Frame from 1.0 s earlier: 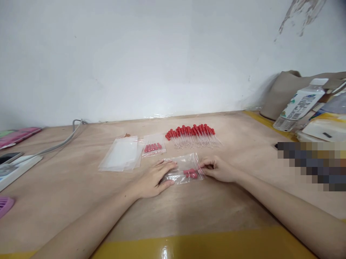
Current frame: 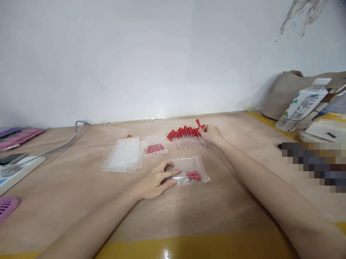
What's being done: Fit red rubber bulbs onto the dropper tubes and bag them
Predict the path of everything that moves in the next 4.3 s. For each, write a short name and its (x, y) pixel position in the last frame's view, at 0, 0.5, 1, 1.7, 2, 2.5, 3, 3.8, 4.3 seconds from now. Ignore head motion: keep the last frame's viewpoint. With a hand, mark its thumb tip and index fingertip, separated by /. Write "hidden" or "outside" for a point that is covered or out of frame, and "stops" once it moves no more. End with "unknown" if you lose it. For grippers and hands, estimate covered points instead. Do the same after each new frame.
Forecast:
glass dropper with red bulb: (201, 129) (218, 151) (205, 162) (194, 168) (189, 170) stops
glass dropper with red bulb: hidden hidden hidden hidden hidden hidden (210, 130) (214, 154) (203, 164)
right hand: (199, 131)/(202, 135) (214, 149)/(221, 141) (213, 162)/(209, 160) (205, 168)/(203, 167) (204, 165)/(201, 168) (206, 134)/(205, 131) (208, 132)/(211, 124) (212, 152)/(218, 146) (212, 164)/(210, 161)

